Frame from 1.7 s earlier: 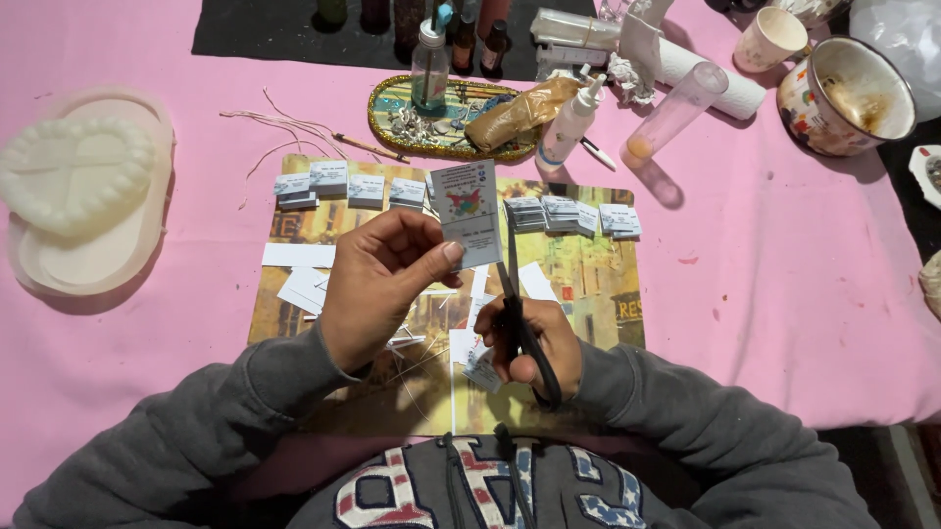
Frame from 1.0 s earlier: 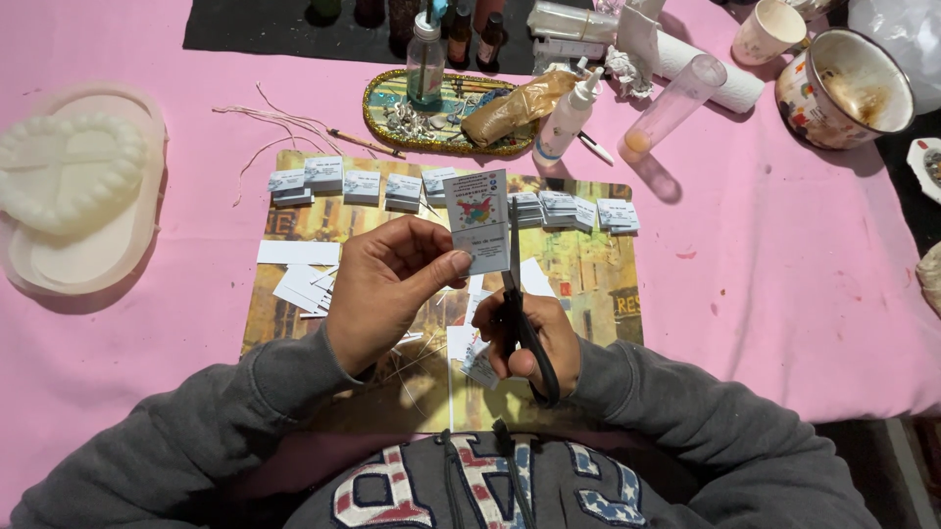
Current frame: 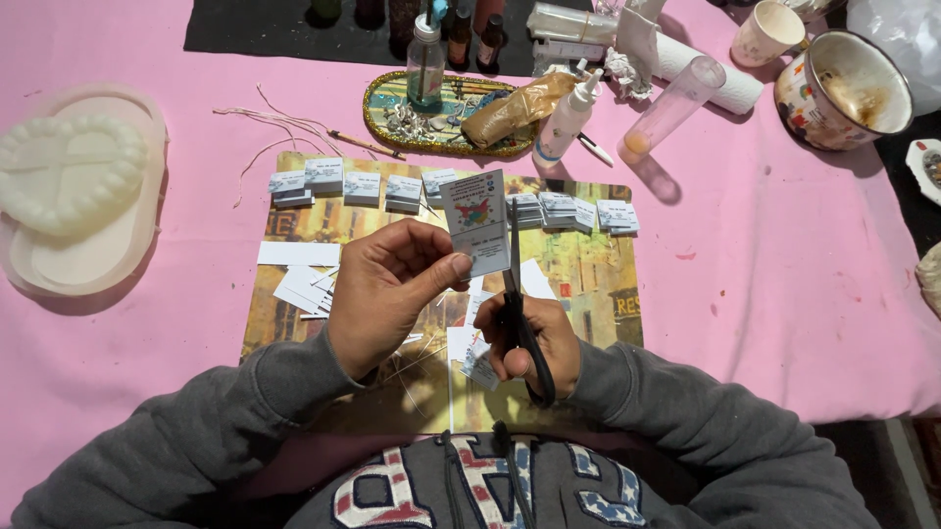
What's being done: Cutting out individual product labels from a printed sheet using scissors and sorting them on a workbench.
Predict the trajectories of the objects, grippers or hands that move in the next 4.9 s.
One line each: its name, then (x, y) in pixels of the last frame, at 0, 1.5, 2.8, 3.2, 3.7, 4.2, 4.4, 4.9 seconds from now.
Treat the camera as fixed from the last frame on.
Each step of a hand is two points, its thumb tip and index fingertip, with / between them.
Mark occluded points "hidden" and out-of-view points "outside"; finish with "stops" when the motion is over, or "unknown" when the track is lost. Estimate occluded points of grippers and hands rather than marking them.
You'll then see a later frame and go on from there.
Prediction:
black-handled scissors: (518, 313) (521, 307) (528, 310) (530, 311) (538, 307) stops
printed label with colorful logo: (476, 223) (481, 232) (495, 255) (500, 258) (505, 265) (511, 279) stops
left hand: (459, 264)/(455, 254) (463, 273)/(463, 262) (477, 293)/(476, 282) (476, 294)/(472, 283) (479, 299)/(475, 290) (485, 308)/(481, 304) stops
right hand: (525, 368)/(481, 326) (508, 364)/(490, 327) (493, 325)/(493, 335) (496, 329)/(496, 341) (503, 329)/(496, 330) (508, 327)/(496, 328) (509, 325)/(494, 326) (513, 321)/(493, 318)

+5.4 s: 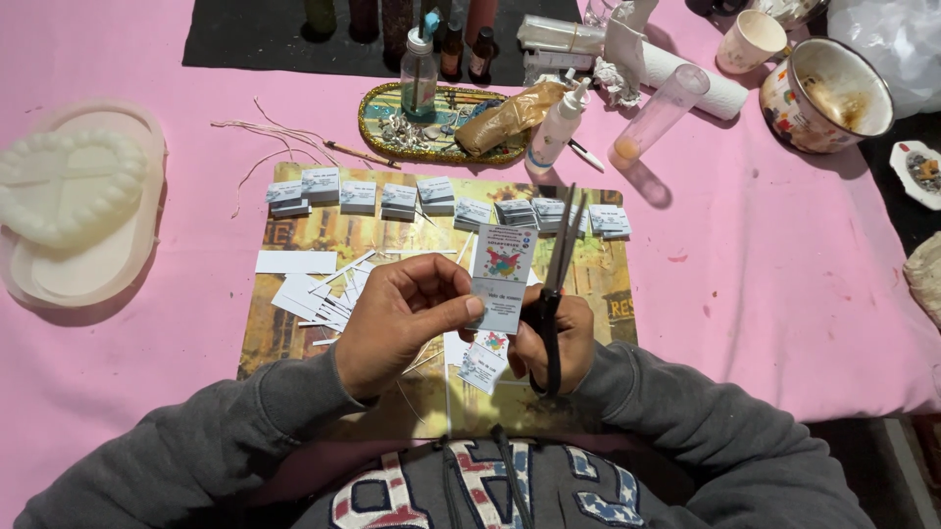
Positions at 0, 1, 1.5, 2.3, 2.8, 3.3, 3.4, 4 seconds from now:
black-handled scissors: (548, 301) (573, 263) (517, 312) stops
printed label with colorful logo: (501, 278) (476, 291) (450, 260) (454, 265) stops
left hand: (476, 309)/(472, 302) (484, 309)/(483, 300) (450, 269)/(451, 273) (455, 275)/(455, 281) stops
right hand: (505, 320)/(487, 324) (527, 289)/(529, 276) (535, 374)/(485, 329) (530, 377)/(482, 331) (527, 373)/(484, 333) (516, 372)/(487, 337) (516, 371)/(488, 336) (511, 364)/(487, 328)

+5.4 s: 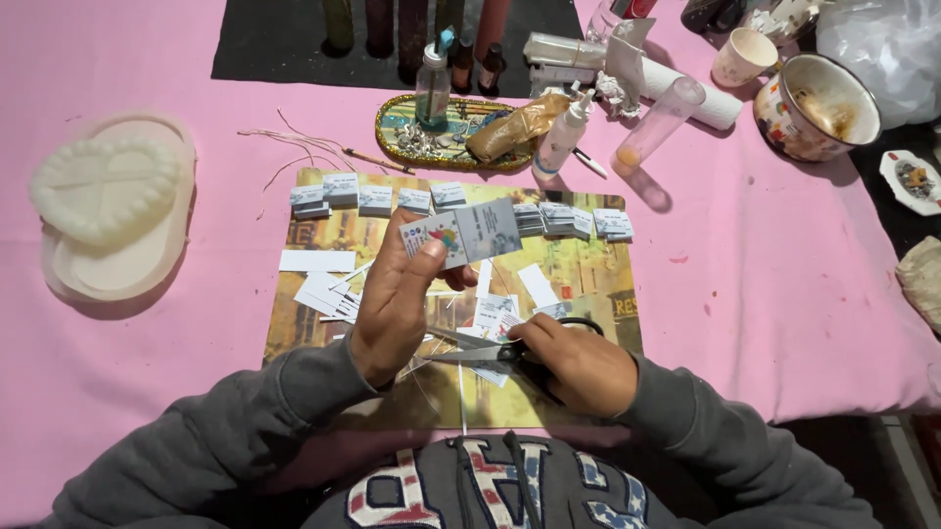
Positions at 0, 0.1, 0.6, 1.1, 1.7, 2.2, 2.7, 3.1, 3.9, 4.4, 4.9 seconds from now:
printed label with colorful logo: (462, 235) (465, 239) (489, 252) (494, 266) (490, 269) (496, 276) (500, 277) (501, 279) (496, 286) (493, 282) (496, 292)
left hand: (432, 242)/(452, 225) (436, 248)/(451, 234) (478, 286)/(480, 274) (473, 276)/(463, 249) (467, 269)/(471, 256) (473, 282)/(479, 266) (473, 285)/(483, 268) (481, 294)/(489, 278) (478, 295)/(483, 283) (471, 290)/(472, 276) (481, 304)/(481, 292)
right hand: (541, 380)/(514, 341) (543, 386)/(503, 333) (490, 287)/(505, 224) (501, 274)/(493, 242) (509, 264)/(500, 247) (512, 269)/(509, 260) (513, 270)/(508, 257) (523, 270)/(517, 258) (514, 280)/(516, 278) (508, 277)/(513, 265) (515, 274)/(521, 266)

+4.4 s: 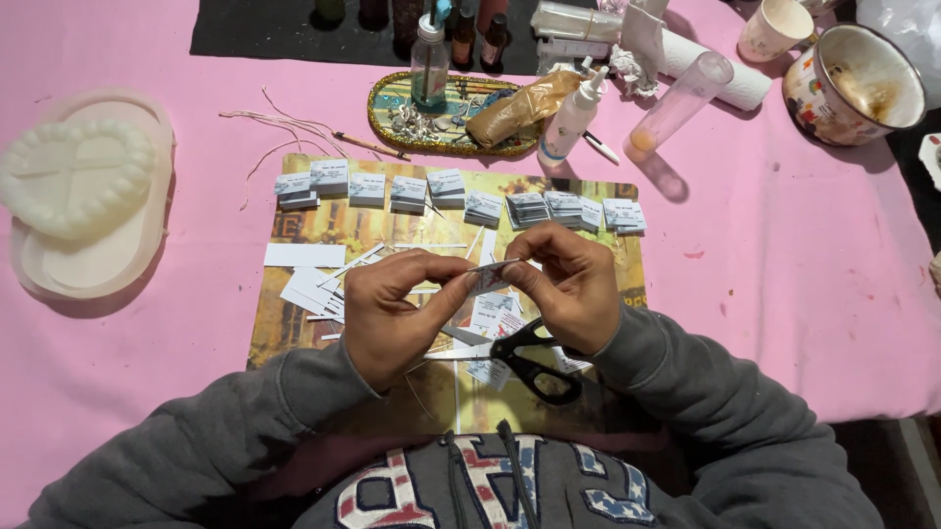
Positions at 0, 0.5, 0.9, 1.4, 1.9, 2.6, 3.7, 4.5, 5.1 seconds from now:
printed label with colorful logo: (491, 276) (494, 287) hidden hidden hidden (510, 437) (501, 423) (506, 431) (510, 308)
left hand: (468, 285)/(470, 271) (479, 299)/(479, 287) (490, 311)/(490, 298) (486, 331)/(490, 320) (499, 422)/(479, 401) (484, 463)/(485, 452) (466, 445)/(487, 430) (464, 430)/(465, 424) (460, 303)/(460, 298)
right hand: (507, 272)/(512, 259) (513, 268)/(519, 261) (509, 309)/(507, 292) (514, 332)/(513, 317) (563, 385)/(558, 380) (527, 448)/(531, 424) (521, 446)/(519, 420) (526, 453)/(529, 429) (508, 325)/(503, 307)

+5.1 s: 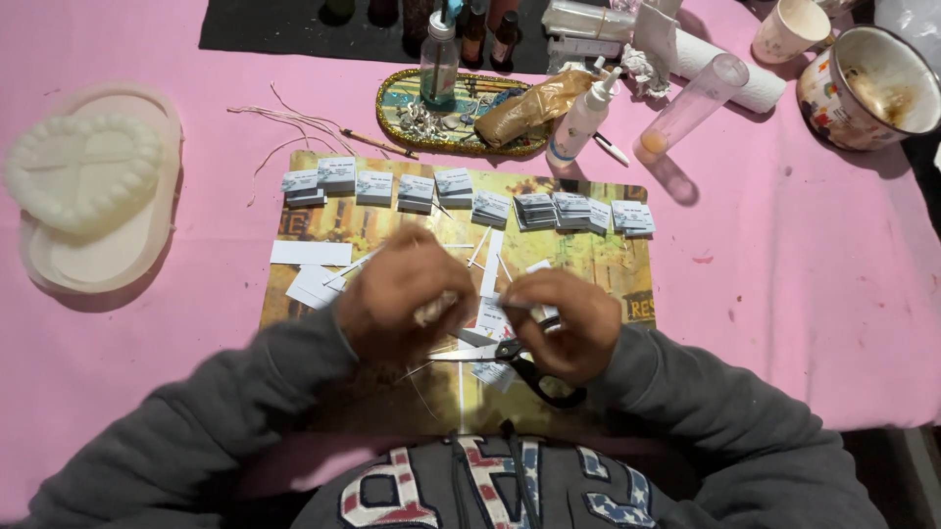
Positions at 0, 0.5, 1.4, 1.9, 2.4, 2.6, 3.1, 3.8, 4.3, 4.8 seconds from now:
black-handled scissors: (513, 353) (513, 353) (513, 353) (513, 353) (513, 353) (513, 353) (513, 353) (513, 353) (513, 353) (505, 316)
printed label with colorful logo: (515, 306) (555, 238) (513, 251) (485, 251) (480, 248) (480, 254) hidden hidden hidden hidden
small stack of folded labels: (415, 193) (420, 193) (459, 243) (472, 260) (474, 254) (475, 258) hidden hidden (415, 189) (415, 189)
left hand: (465, 300)/(464, 295) (417, 217)/(422, 178) (463, 248)/(457, 234) (468, 251)/(469, 240) (473, 233)/(476, 220) (477, 240)/(481, 231) (424, 196)/(430, 187) (419, 225)/(414, 221) (462, 348)/(474, 304) (475, 351)/(496, 314)
right hand: (512, 323)/(507, 305) (560, 258)/(564, 239) (531, 258)/(514, 240) (533, 280)/(497, 250) (512, 267)/(498, 245) (499, 272)/(492, 255) (519, 246)/(542, 214) (545, 234)/(551, 216) (529, 295)/(557, 267) (517, 334)/(514, 295)

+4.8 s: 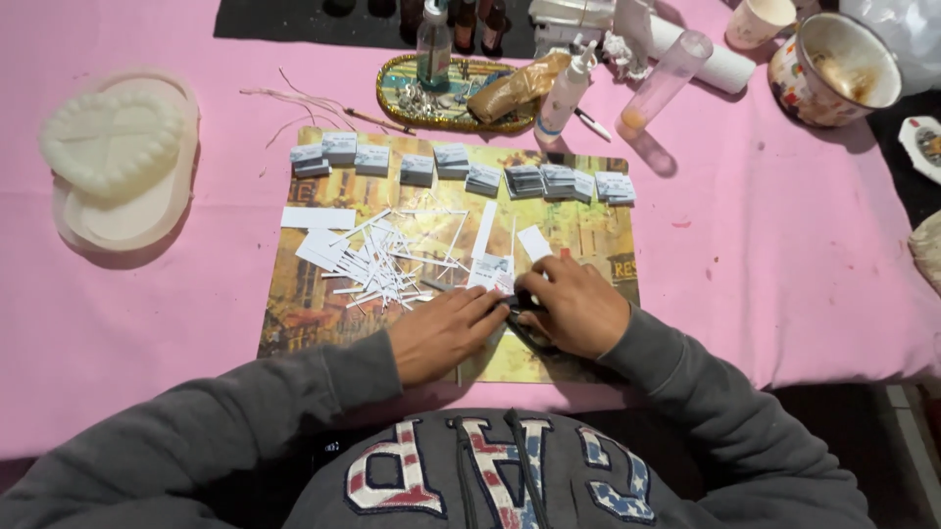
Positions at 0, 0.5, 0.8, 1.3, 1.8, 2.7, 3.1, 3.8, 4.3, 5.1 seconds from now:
black-handled scissors: (515, 306) (526, 314) (554, 311) (609, 287) (633, 273) (488, 253) (513, 257) (547, 291) (545, 291) (532, 289)
second printed label with colorful logo: (491, 273) (500, 287) (495, 298) (489, 298) (487, 285) (463, 203) (467, 197) (498, 212) (499, 212) (487, 206)
left hand: (481, 340)/(502, 303) (493, 307)/(496, 275) (481, 330)/(498, 262) (484, 330)/(484, 274) (471, 283)/(462, 272) (448, 207)/(442, 162) (447, 208)/(455, 178) (483, 243)/(486, 200) (483, 244)/(489, 201) (476, 238)/(478, 194)
right hand: (523, 323)/(521, 283) (532, 330)/(532, 307) (560, 319)/(563, 299) (602, 309)/(614, 274) (618, 266)/(610, 241) (520, 275)/(491, 226) (508, 314)/(495, 269) (549, 347)/(503, 294) (547, 344)/(502, 294) (519, 332)/(506, 292)

